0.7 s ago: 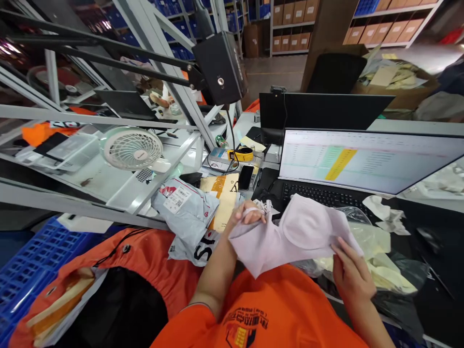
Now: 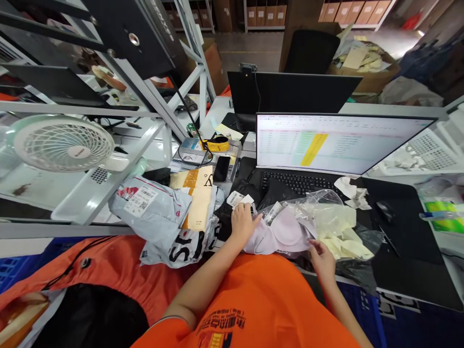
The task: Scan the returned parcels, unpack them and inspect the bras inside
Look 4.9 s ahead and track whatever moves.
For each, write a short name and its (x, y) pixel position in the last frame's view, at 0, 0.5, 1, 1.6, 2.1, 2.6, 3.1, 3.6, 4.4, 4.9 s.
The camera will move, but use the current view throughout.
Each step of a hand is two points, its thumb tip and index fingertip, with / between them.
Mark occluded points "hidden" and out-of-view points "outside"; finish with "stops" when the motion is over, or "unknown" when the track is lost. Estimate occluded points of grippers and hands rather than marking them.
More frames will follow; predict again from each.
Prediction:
pale pink bra: (279, 232) (276, 234) (272, 236) (262, 237) (262, 235) (263, 229) (266, 230) (269, 231) (263, 231) (258, 235)
left hand: (259, 215)/(250, 207) (252, 224)/(255, 220) (240, 232)/(238, 231) (241, 223)/(239, 220) (238, 215)/(237, 219) (219, 217)/(222, 220) (224, 216)/(222, 213) (233, 247)/(230, 228) (231, 227)/(231, 228) (257, 233)/(251, 242)
right hand: (310, 245)/(308, 242) (307, 225)/(301, 222) (298, 220)/(294, 216) (280, 236)/(275, 230) (281, 236)/(276, 227) (310, 226)/(307, 231) (337, 224)/(336, 224) (342, 224)/(342, 223) (292, 218)/(292, 225) (264, 242)/(271, 242)

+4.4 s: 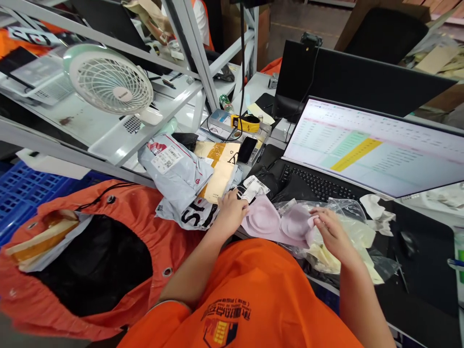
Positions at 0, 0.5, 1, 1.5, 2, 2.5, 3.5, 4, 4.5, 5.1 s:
pale pink bra: (279, 221) (277, 224) (272, 222) (275, 225) (279, 226) (274, 217) (277, 219) (278, 219) (275, 221) (313, 216)
left hand: (247, 208)/(247, 209) (277, 222)/(267, 228) (281, 224)/(271, 230) (278, 233)/(282, 234) (278, 232)/(293, 221) (282, 237)/(295, 222) (277, 238)/(286, 219) (256, 211)/(272, 195) (252, 210)/(262, 199) (257, 215)/(271, 202)
right hand: (315, 219)/(312, 226) (283, 233)/(288, 235) (278, 230)/(285, 228) (283, 231)/(289, 232) (284, 235)/(288, 236) (286, 236)/(291, 237) (287, 230)/(287, 229) (299, 218)/(297, 202) (288, 232)/(291, 219) (374, 224)/(373, 204)

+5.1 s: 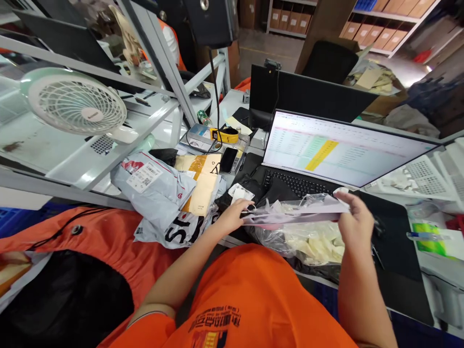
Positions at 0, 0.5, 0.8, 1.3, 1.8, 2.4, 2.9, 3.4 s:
pale pink bra: (294, 213) (261, 214) (255, 212) (257, 209) (270, 217) (267, 214) (263, 202) (260, 194)
left hand: (244, 221)/(256, 206) (254, 250)/(262, 238) (244, 250)/(248, 236) (254, 227)/(254, 224) (248, 217)/(258, 218) (236, 201)/(239, 190) (220, 190)/(224, 188) (208, 183)/(213, 179)
right hand: (340, 210)/(338, 194) (265, 190)/(258, 171) (278, 226)/(277, 226) (267, 241)/(265, 242) (273, 231)/(271, 225) (297, 232)/(288, 229) (305, 212)/(300, 208) (310, 201)/(304, 199)

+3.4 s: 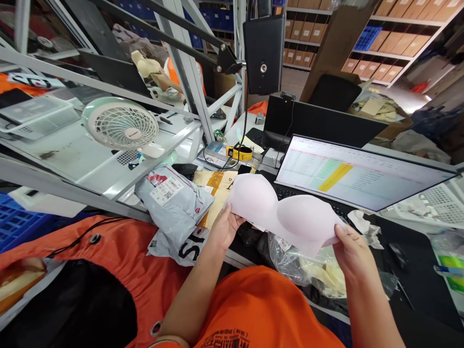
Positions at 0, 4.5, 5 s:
pale pink bra: (283, 213) (226, 205) (251, 205)
left hand: (232, 199)/(236, 196) (187, 188)/(194, 190) (217, 212)/(222, 225)

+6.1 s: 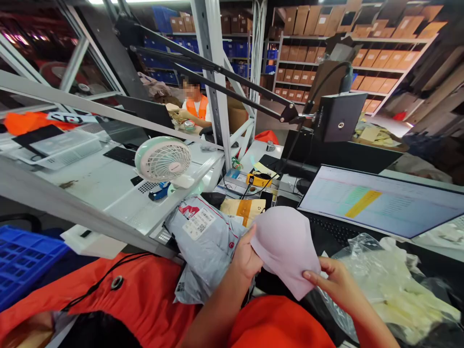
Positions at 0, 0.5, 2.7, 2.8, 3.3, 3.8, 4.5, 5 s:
pale pink bra: (286, 246) (293, 254) (318, 279) (317, 277) (335, 278) (348, 274) (339, 265) (338, 259)
left hand: (258, 223)/(267, 219) (286, 253)/(277, 228) (302, 248)/(316, 259) (303, 247)/(318, 261) (319, 250)/(322, 245) (359, 276)/(337, 252) (399, 320)/(370, 279) (331, 251)/(332, 251)
right hand: (302, 271)/(306, 279) (314, 274)/(309, 274) (336, 315)/(326, 313) (341, 317)/(334, 320) (375, 321)/(370, 332) (399, 329)/(393, 328) (370, 297)/(365, 290) (380, 296)/(380, 289)

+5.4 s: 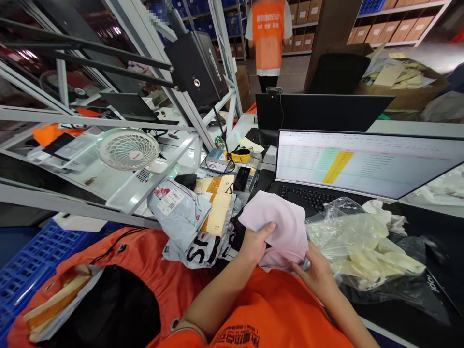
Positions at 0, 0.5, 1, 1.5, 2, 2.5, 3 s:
pale pink bra: (277, 228) (288, 230) (304, 233) (306, 239) (313, 246) (313, 235) (321, 244)
left hand: (274, 223)/(264, 207) (289, 232)/(284, 221) (295, 239)/(295, 229) (297, 245)/(300, 232) (289, 246)/(292, 242) (288, 250)/(288, 225) (285, 238)/(286, 233)
right hand: (292, 259)/(293, 253) (292, 236)/(296, 224) (305, 235)/(308, 230) (307, 238)/(310, 237) (318, 243)/(320, 242) (330, 238)/(329, 232) (345, 253)/(347, 248)

